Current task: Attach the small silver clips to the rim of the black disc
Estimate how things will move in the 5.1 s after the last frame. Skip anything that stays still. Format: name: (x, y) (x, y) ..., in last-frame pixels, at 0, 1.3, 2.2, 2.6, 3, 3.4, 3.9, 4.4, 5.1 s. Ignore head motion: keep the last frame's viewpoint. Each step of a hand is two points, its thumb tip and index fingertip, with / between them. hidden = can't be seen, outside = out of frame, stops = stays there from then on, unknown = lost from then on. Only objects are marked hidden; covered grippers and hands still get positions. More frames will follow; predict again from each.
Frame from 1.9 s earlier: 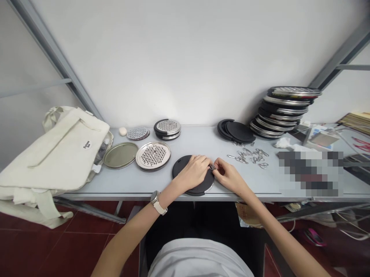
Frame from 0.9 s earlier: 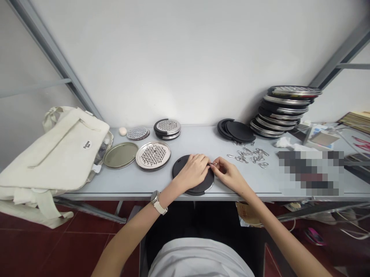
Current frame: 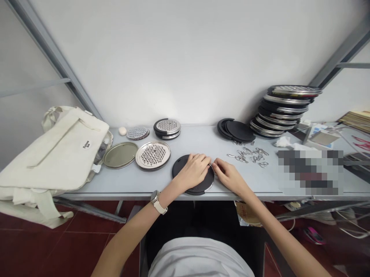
right hand: (213, 164)/(218, 171) (214, 165)/(215, 169) (214, 163)/(215, 167) (215, 163)/(212, 164) (214, 164)/(210, 163) (213, 165)/(211, 166) (213, 164)/(213, 168) (213, 165)/(214, 168) (214, 162)/(218, 169)

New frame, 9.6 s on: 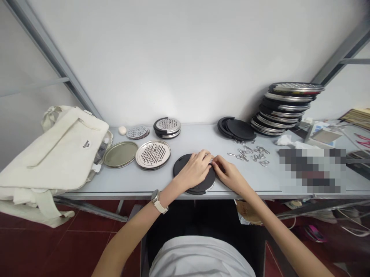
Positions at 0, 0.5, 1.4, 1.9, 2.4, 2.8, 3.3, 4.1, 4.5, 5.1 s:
left hand: (210, 165)/(215, 161) (211, 166)/(212, 165) (210, 166)/(211, 163) (210, 165)/(208, 165) (211, 166)/(210, 166) (212, 166)/(214, 161) (212, 166)/(212, 165) stops

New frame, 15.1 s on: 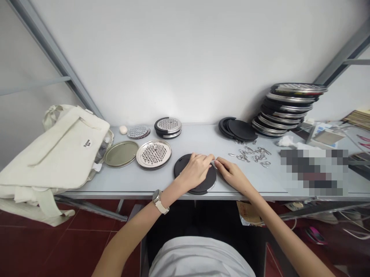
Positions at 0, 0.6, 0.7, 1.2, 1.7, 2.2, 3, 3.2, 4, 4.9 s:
right hand: (216, 162)/(218, 170) (217, 161)/(221, 170) (216, 161)/(221, 171) (216, 162)/(223, 171) (215, 165)/(220, 173) (215, 166)/(216, 173) (216, 163)/(223, 172) (220, 161)/(227, 171) (215, 167)/(224, 174) (215, 166)/(221, 174)

